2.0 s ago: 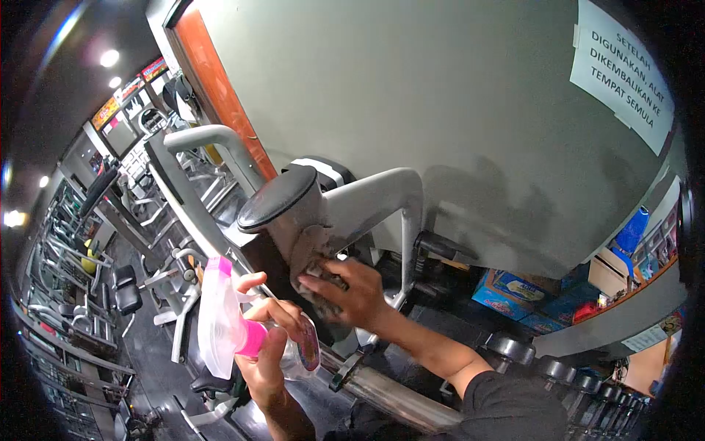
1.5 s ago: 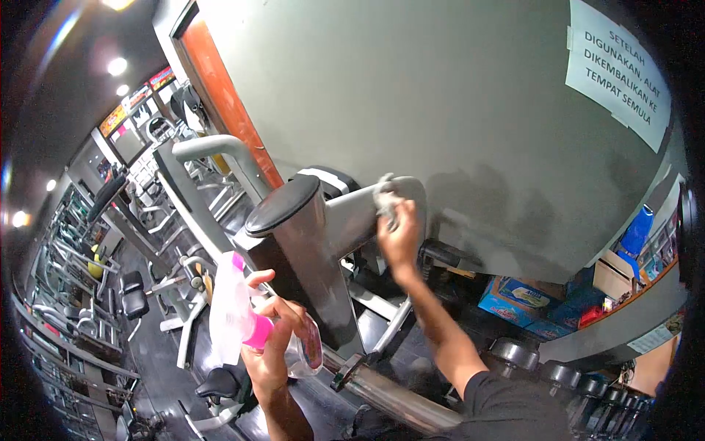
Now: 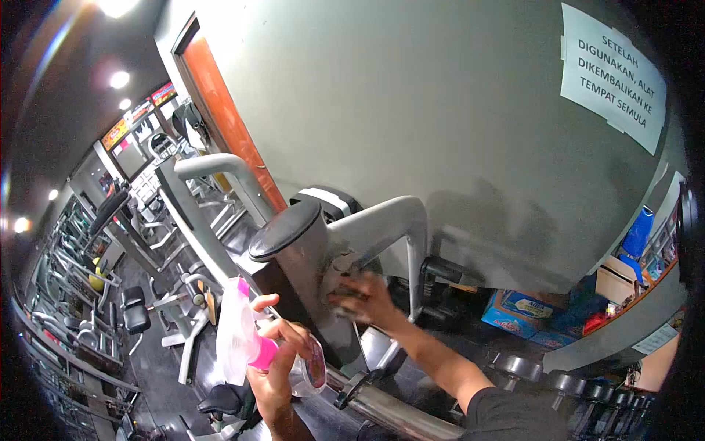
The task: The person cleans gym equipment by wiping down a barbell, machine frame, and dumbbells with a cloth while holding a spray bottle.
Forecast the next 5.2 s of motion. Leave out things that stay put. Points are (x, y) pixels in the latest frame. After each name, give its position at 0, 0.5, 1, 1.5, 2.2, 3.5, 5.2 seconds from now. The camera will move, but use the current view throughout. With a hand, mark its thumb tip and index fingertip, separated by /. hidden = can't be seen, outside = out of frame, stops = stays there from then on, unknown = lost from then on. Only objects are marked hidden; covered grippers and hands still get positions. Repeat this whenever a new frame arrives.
clear spray bottle with pink nozzle: (266, 351) (267, 350) (267, 349) (264, 353) (263, 354) (290, 335) (353, 330)
gray cleaning cloth: (340, 281) (354, 280) (414, 242) (394, 251) (345, 253) (390, 188) (429, 209)
left hand: (293, 337)/(265, 292) (294, 338)/(268, 290) (295, 336)/(268, 290) (283, 340)/(259, 296) (284, 344)/(260, 294) (314, 322)/(296, 279) (379, 339)/(364, 300)
right hand: (339, 305)/(335, 295) (351, 283)/(346, 270) (417, 232)/(417, 231) (404, 236)/(404, 231) (323, 294)/(321, 270) (390, 206)/(385, 192) (427, 200)/(424, 200)

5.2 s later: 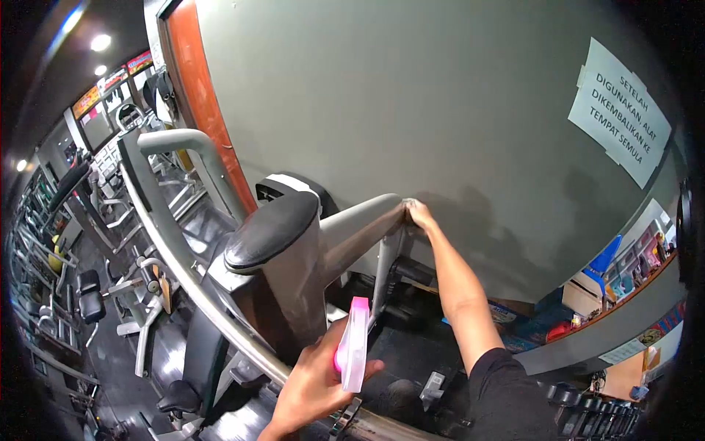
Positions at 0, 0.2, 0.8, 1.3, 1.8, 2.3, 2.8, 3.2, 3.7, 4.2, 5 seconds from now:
clear spray bottle with pink nozzle: (350, 353) (349, 351) (346, 346) (339, 344) (337, 340) (335, 341) (337, 342) (338, 343) (316, 344) (317, 347) (324, 348)
gray cleaning cloth: (408, 209) (410, 248) (393, 196) (401, 194) (390, 258) (334, 222) (405, 232) (379, 249) (343, 286) (380, 272) (392, 250)
left hand: (382, 363)/(362, 318) (381, 363)/(362, 318) (378, 361)/(359, 318) (373, 358)/(356, 314) (368, 352)/(352, 311) (371, 351)/(351, 310) (372, 353)/(353, 311) (372, 353)/(353, 311) (357, 344)/(333, 305) (356, 349)/(338, 310) (363, 352)/(345, 314)
right hand: (408, 199)/(404, 199) (408, 234)/(404, 239) (390, 204)/(392, 194) (404, 198)/(404, 190) (398, 242)/(396, 241) (354, 261)/(351, 246) (397, 238)/(404, 228) (390, 242)/(386, 236) (353, 277)/(343, 264) (374, 284)/(389, 261) (413, 238)/(403, 231)

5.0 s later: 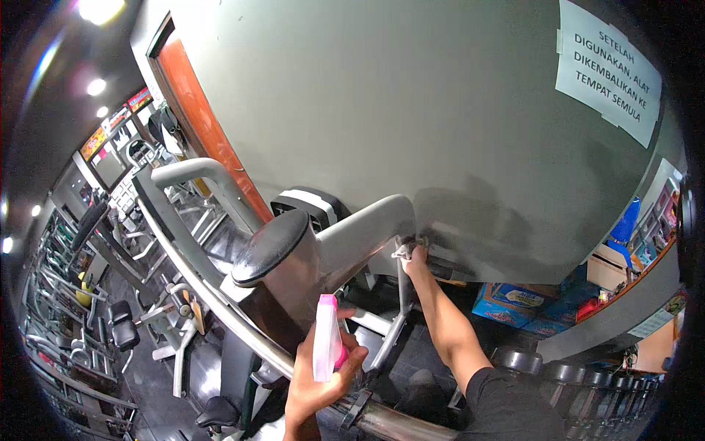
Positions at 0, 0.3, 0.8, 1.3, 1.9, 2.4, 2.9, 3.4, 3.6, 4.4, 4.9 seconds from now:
clear spray bottle with pink nozzle: (329, 347) (326, 348) (326, 346) (305, 364) (254, 414) (256, 411) (256, 414) stops
gray cleaning cloth: (407, 249) (398, 262) (391, 247) (361, 297) (323, 282) (314, 277) (303, 279) (343, 349) (350, 339) (318, 286) (299, 292)
left hand: (365, 349)/(348, 315) (361, 347)/(344, 313) (361, 346)/(343, 313) (339, 347)/(299, 305) (281, 398)/(236, 349) (283, 394)/(241, 348) (282, 395)/(241, 351) (276, 400)/(239, 355) (278, 401)/(243, 355) (280, 398)/(242, 354) (273, 407)/(237, 352)
right hand: (426, 234)/(415, 229) (407, 246)/(406, 251) (404, 228)/(395, 220) (374, 278)/(359, 274) (304, 309)/(301, 279) (304, 310)/(351, 234) (294, 305)/(291, 273) (349, 370)/(336, 356) (349, 350)/(351, 327) (315, 299)/(327, 264) (299, 309)/(295, 269)

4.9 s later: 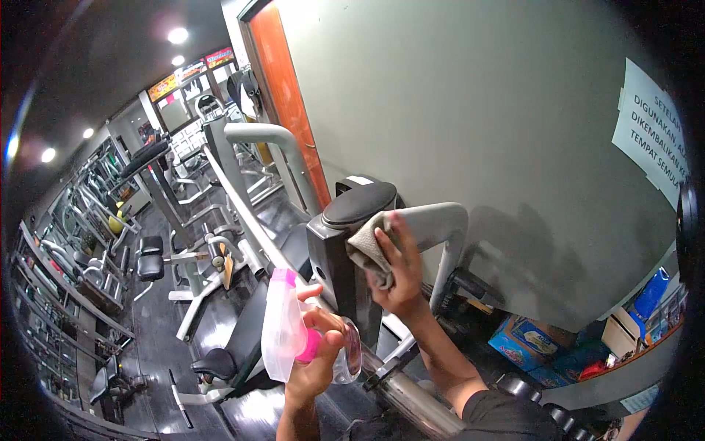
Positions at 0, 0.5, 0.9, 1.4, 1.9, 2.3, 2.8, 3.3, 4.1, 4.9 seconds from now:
clear spray bottle with pink nozzle: (308, 342) (311, 339) (307, 344) (307, 341) (308, 341) (309, 338) (309, 336) (311, 336) (283, 360) (308, 428)
gray cleaning cloth: (372, 249) (373, 317) (363, 287) (373, 259) (379, 314) (380, 266) (395, 285) (370, 262) (343, 252) (380, 285)
left hand: (338, 329)/(308, 282) (344, 326)/(315, 283) (337, 331)/(316, 292) (341, 330)/(301, 281) (340, 330)/(338, 327) (341, 326)/(340, 327) (340, 325)/(341, 327) (350, 325)/(322, 282) (310, 352)/(287, 307) (322, 417)/(314, 404)
right hand: (366, 265)/(377, 228) (363, 329)/(366, 308) (353, 298)/(354, 278) (362, 276)/(376, 245) (372, 323)/(382, 295) (372, 274)/(382, 247) (393, 278)/(396, 269) (360, 272)/(377, 248) (334, 271)/(327, 247) (371, 292)/(373, 273)

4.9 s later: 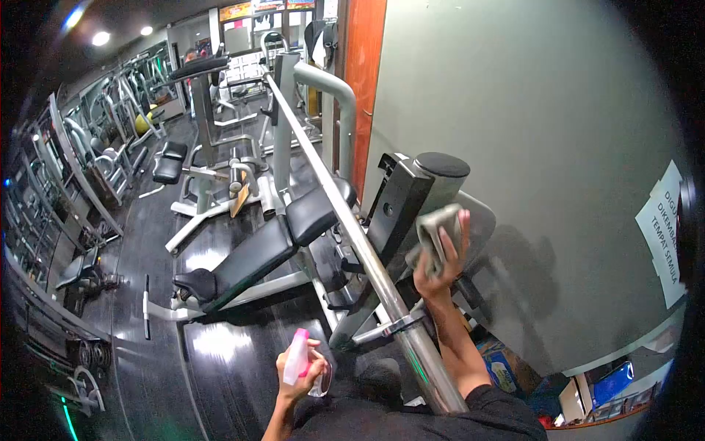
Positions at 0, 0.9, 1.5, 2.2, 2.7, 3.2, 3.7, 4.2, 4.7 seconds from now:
clear spray bottle with pink nozzle: (302, 365) (322, 366) (326, 359) (334, 353) (339, 349) (338, 344) (328, 349) stops
gray cleaning cloth: (436, 238) (423, 242) (424, 256) (425, 239) (428, 262) (409, 260) (392, 258) (409, 284) (354, 310)
left hand: (321, 356)/(317, 341) (344, 362)/(341, 343) (348, 356)/(345, 338) unknown
right hand: (423, 244)/(437, 224) (410, 241)/(427, 228) (421, 250)/(427, 241) (413, 247)/(433, 228) (421, 262)/(437, 245) (369, 307)/(365, 300) (381, 267)/(383, 257) (402, 294)/(412, 280) (358, 310)/(363, 292)

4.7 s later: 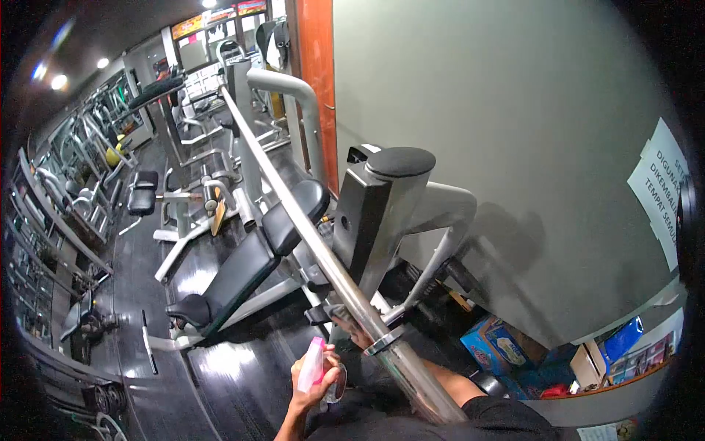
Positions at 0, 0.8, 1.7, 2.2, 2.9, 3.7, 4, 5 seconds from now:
clear spray bottle with pink nozzle: (316, 370) (305, 383) (286, 407) (256, 398) (259, 391) (282, 389) (281, 387) (287, 389)
gray cleaning cloth: (342, 319) (340, 324) (483, 363) (364, 425) (371, 318) (345, 300) (336, 332) (363, 286)
left hand: (339, 364)/(331, 345) (327, 375)/(319, 356) (304, 420)/(307, 390) (271, 406)/(276, 388) (274, 387)/(272, 369) (298, 383)/(294, 367) (297, 380)/(293, 364) (302, 384)/(299, 367)
right hand: (346, 318)/(347, 300) (351, 327)/(344, 316) (514, 353)/(478, 337) (387, 427)/(379, 413) (378, 309)/(385, 300) (344, 299)/(355, 286) (338, 330)/(341, 319) (352, 295)/(364, 283)

